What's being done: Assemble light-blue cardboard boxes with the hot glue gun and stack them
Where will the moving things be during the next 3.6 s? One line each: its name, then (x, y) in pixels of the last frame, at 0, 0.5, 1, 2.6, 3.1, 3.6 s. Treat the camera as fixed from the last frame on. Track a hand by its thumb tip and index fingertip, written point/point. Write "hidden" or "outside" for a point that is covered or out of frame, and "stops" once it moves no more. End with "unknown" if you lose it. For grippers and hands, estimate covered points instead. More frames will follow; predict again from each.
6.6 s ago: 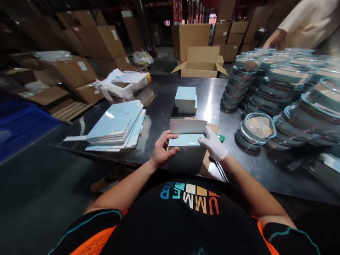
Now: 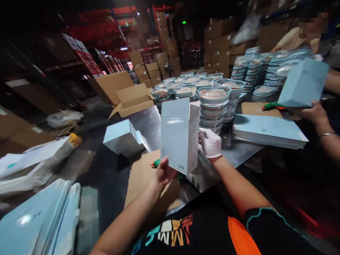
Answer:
green hot glue gun: (158, 164) (158, 164) (158, 164) (137, 190) (162, 155) (162, 179)
light-blue cardboard box: (180, 136) (135, 174) (123, 198) (112, 195) (110, 199) (122, 190)
oval glass dish set: hidden (149, 162) (120, 191) hidden hidden hidden
left hand: (170, 155)/(176, 158) (141, 196)/(127, 177) unknown
right hand: (200, 131)/(197, 130) (163, 144)/(169, 146) (148, 182)/(145, 165) (140, 200)/(141, 198) (157, 162)/(161, 165) (144, 161)/(146, 158)

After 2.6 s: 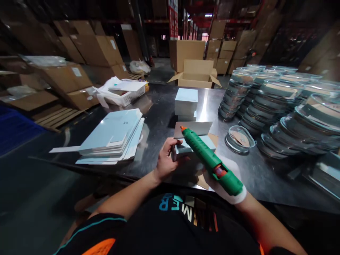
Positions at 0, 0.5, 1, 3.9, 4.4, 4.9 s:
green hot glue gun: (211, 160) (229, 144) (216, 163) stops
light-blue cardboard box: (190, 149) (187, 151) (188, 151) hidden hidden (190, 91)
light-blue cardboard box: hidden hidden hidden hidden (179, 130) (175, 147)
left hand: (188, 158)/(181, 144) (182, 152)/(175, 140) (179, 151)/(175, 140) unknown
right hand: (203, 168)/(205, 167) (218, 146)/(216, 150) (211, 139)/(207, 136) unknown

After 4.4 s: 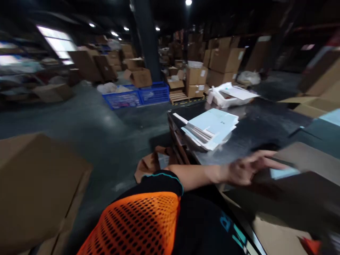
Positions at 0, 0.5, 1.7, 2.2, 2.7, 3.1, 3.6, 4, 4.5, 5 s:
light-blue cardboard box: (303, 181) (287, 196) (321, 218) (306, 220) (318, 237) (330, 251) outside (325, 249) outside (295, 186)
left hand: (272, 192)/(282, 171) (263, 215)/(263, 174) (312, 226)/(298, 197) (306, 215)/(286, 184) (319, 221)/(295, 188) (310, 232)/(306, 189) (311, 234)/(339, 224) (308, 244)/outside (314, 254)/outside (256, 179)/(258, 151)

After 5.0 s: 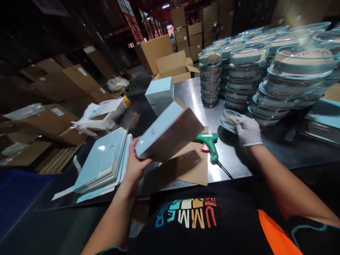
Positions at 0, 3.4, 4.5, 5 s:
green hot glue gun: (209, 142) (209, 142) (211, 127) (186, 140)
light-blue cardboard box: (169, 133) (168, 161) (160, 155) (165, 151)
oval glass dish set: (232, 120) (166, 151) hidden hidden
left hand: (154, 155)/(138, 138) (159, 163)/(163, 156) (145, 158)/(148, 147) (164, 159)/(158, 148)
right hand: (235, 123)/(233, 121) (177, 151)/(174, 143) (204, 146)/(205, 140) (185, 151)/(191, 153)

